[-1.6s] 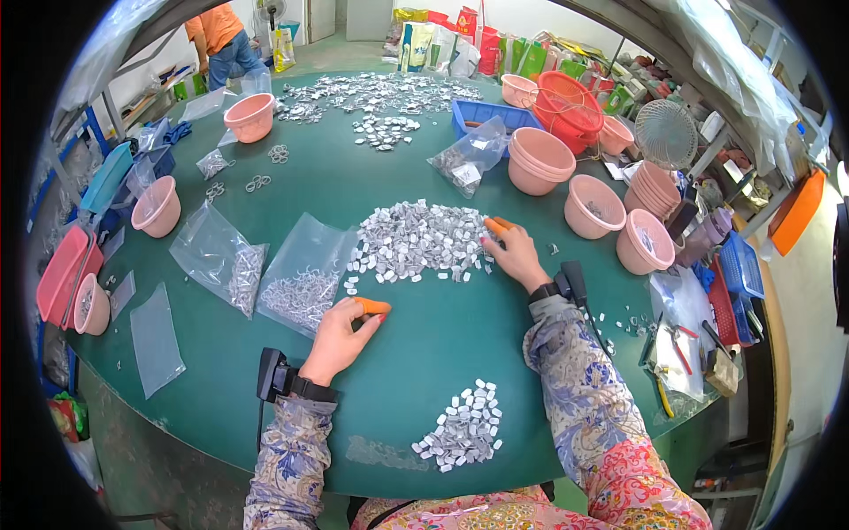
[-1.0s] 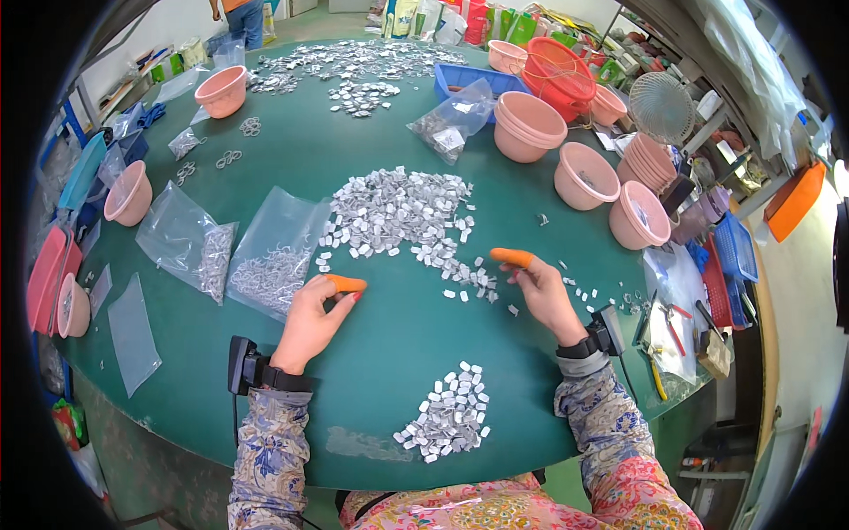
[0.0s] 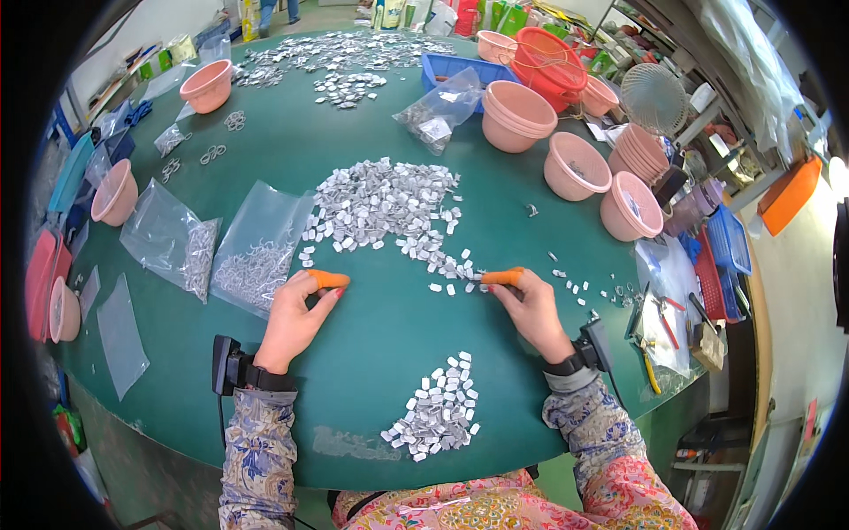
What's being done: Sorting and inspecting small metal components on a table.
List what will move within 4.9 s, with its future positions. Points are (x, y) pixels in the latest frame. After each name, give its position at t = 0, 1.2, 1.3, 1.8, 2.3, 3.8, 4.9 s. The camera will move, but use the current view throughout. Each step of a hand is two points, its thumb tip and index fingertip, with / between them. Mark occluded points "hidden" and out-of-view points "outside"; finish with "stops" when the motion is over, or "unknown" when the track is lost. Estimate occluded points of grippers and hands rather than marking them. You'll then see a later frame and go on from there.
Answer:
right hand: (492, 289)/(487, 277) (493, 343)/(470, 333) (487, 336)/(464, 325) (501, 311)/(501, 286) (511, 328)/(486, 323) (499, 310)/(467, 294) (469, 294)/(448, 275)

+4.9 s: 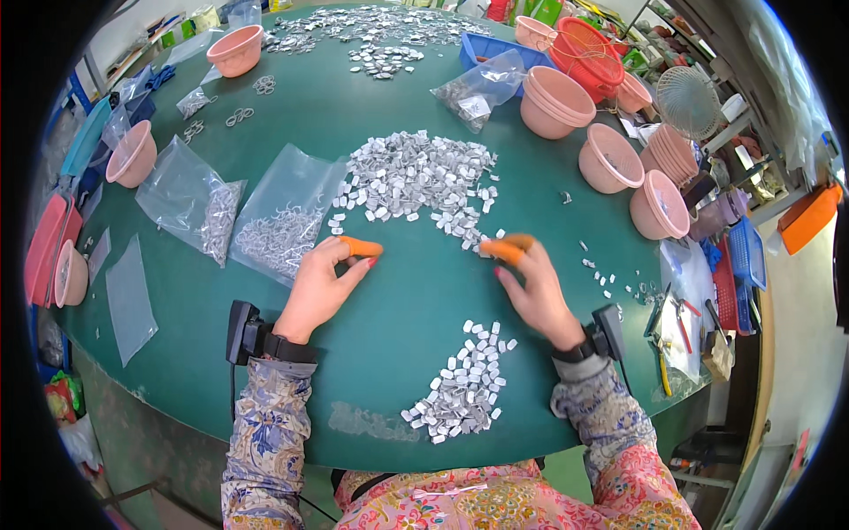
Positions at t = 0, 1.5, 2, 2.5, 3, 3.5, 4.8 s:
small silver metal piece: hidden (536, 257) (542, 274) (539, 269) (542, 272) (535, 286) (519, 362)
right hand: (500, 278)/(482, 256) (550, 268)/(548, 257) (544, 280)/(540, 262) (542, 271)/(544, 261) (568, 285)/(553, 269) (548, 283)/(528, 267) (572, 272)/(571, 256)

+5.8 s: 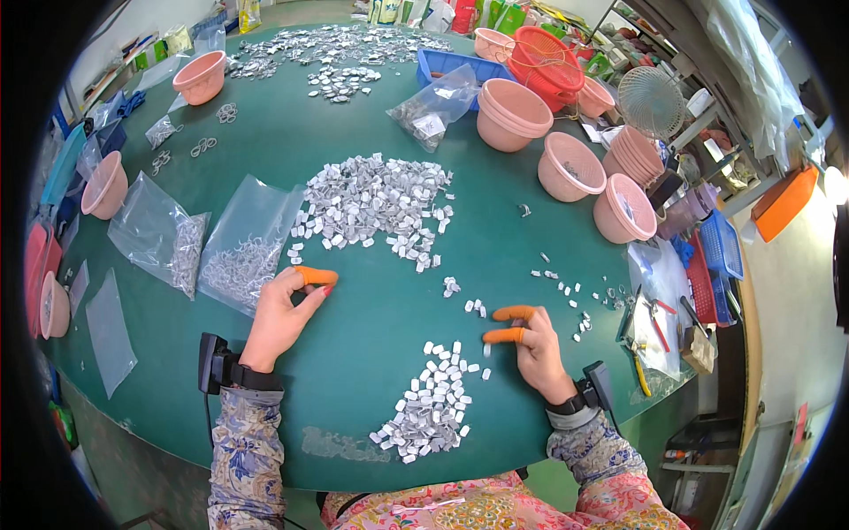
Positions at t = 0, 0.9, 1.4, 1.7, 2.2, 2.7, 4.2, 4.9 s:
right hand: (517, 332)/(492, 319) (514, 340)/(490, 333) (506, 342)/(476, 329) (549, 309)/(525, 287) (468, 321)/(443, 307) (498, 285)/(486, 265) (505, 322)/(471, 307) (483, 291)/(468, 278)

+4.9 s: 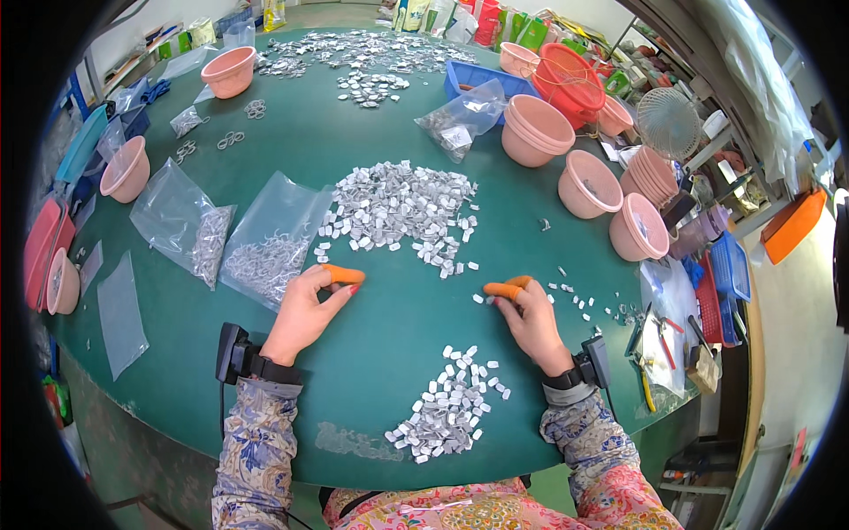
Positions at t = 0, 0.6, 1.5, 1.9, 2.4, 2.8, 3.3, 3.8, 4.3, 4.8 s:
small silver metal piece: hidden hidden (503, 306) (503, 306) (487, 346) hidden hidden hidden hidden hidden
right hand: (502, 302)/(489, 288) (500, 284)/(479, 261) (511, 274)/(500, 257) (534, 294)/(523, 281) (518, 327)/(491, 321) (509, 312)/(480, 303) (495, 305)/(481, 299) (499, 281)/(496, 270) (505, 295)/(483, 275) (485, 291)/(482, 272)

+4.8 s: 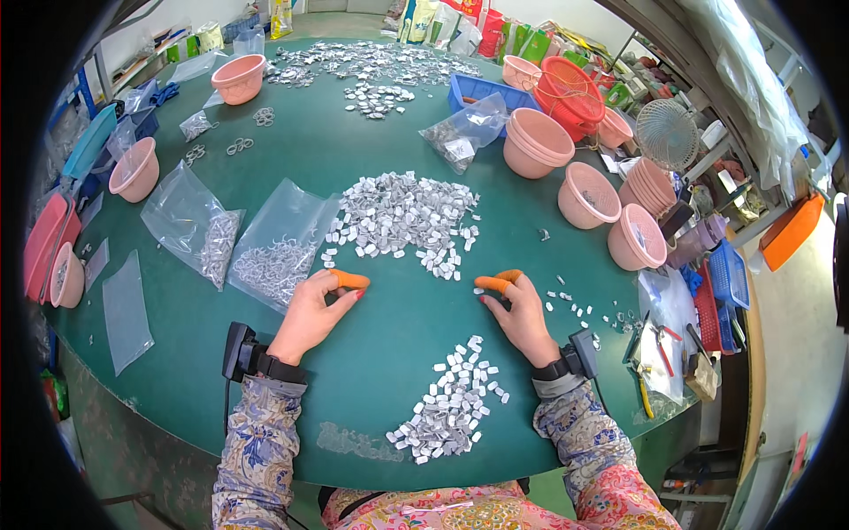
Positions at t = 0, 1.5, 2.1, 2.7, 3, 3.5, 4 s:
right hand: (485, 299)/(482, 280) (485, 286)/(487, 275) (455, 286)/(449, 261) (527, 287)/(520, 271) (506, 294)/(504, 280) (507, 353)/(502, 340) (492, 335)/(486, 318)

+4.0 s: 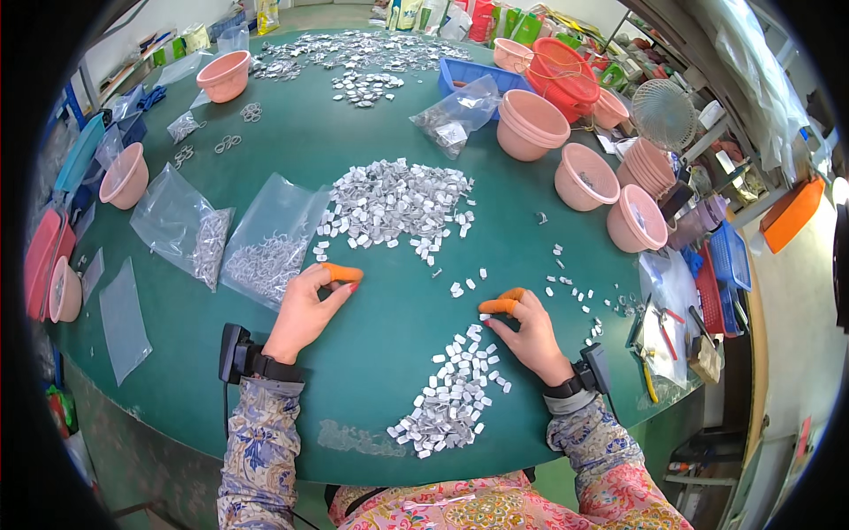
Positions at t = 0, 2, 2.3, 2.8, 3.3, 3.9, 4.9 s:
right hand: (492, 322)/(485, 305) (509, 307)/(478, 297) (502, 292)/(475, 275) (461, 296)/(458, 277) (499, 279)/(488, 268) (499, 311)/(468, 300) (487, 292)/(452, 279)

